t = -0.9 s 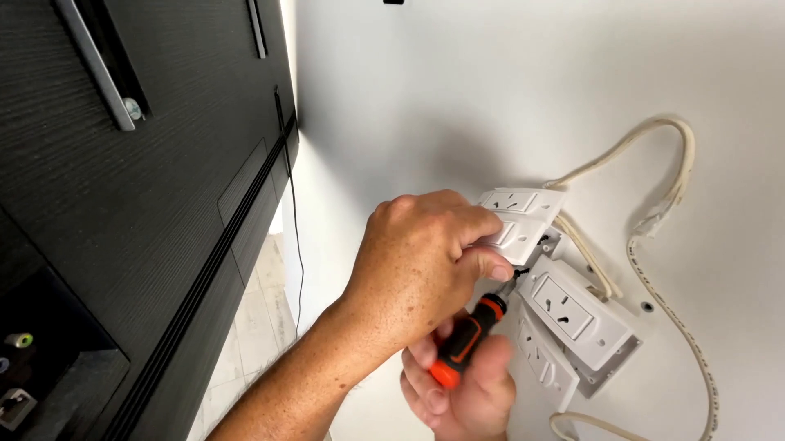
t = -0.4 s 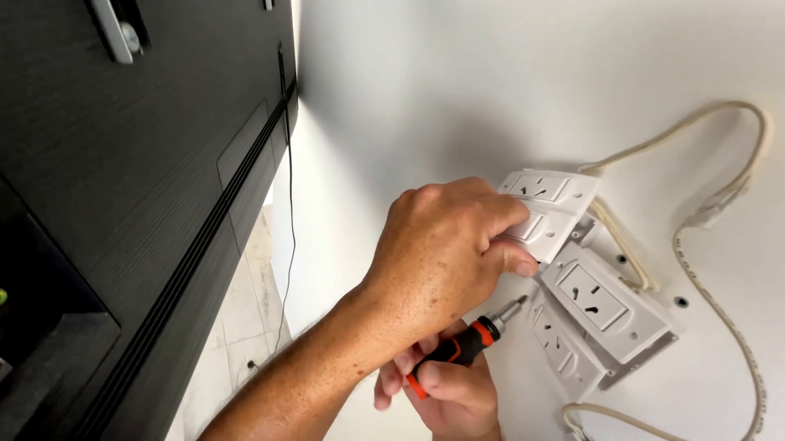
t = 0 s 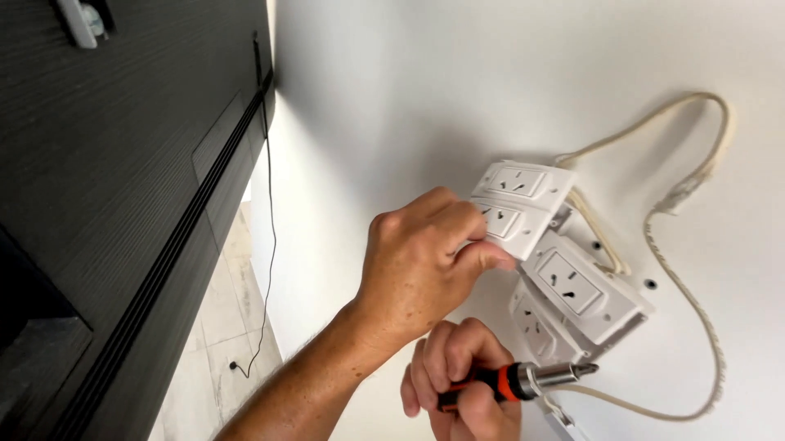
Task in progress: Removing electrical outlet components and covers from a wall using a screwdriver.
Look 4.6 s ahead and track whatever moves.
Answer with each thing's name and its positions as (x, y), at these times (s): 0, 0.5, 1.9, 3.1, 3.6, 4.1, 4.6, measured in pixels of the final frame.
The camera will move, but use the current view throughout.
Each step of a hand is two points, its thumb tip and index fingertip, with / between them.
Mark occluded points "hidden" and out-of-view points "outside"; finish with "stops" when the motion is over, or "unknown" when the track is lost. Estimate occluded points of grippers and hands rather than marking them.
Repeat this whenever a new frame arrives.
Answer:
black and orange screwdriver: (510, 382) outside hidden hidden hidden hidden hidden
white outlet cover with socket: (500, 222) (505, 252) hidden hidden hidden (488, 277) (488, 277)
white outlet cover with socket: (520, 183) (513, 205) stops
left hand: (516, 244)/(467, 256) (530, 292)/(477, 289) unknown
right hand: (478, 386)/(457, 377) outside unknown

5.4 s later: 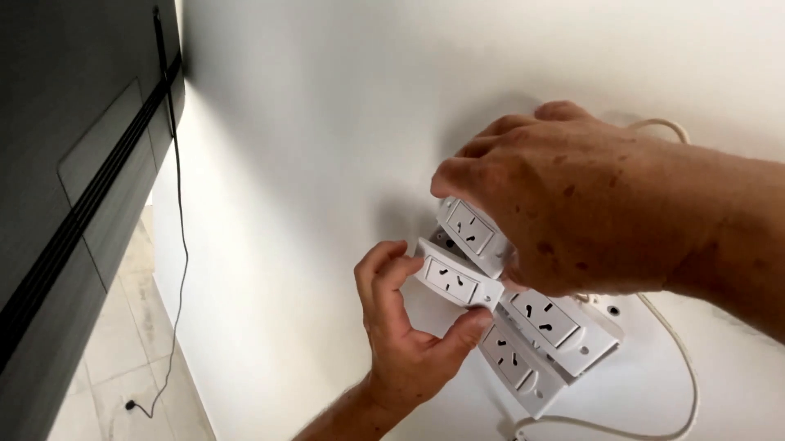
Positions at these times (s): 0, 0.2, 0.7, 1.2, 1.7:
white outlet cover with socket: (454, 281) (455, 281) (456, 269) (461, 267) (460, 248)
white outlet cover with socket: (471, 229) (471, 232) (480, 225) (488, 215) (495, 208)
left hand: (481, 312)/(419, 259) (495, 326)/(417, 261) (484, 304)/(427, 253) (475, 300)/(428, 243) (459, 282)/(434, 224)
right hand: (516, 256)/(479, 230) (512, 270)/(472, 227) (523, 222)/(497, 233) (542, 214)/(517, 231) (542, 247)/(521, 230)

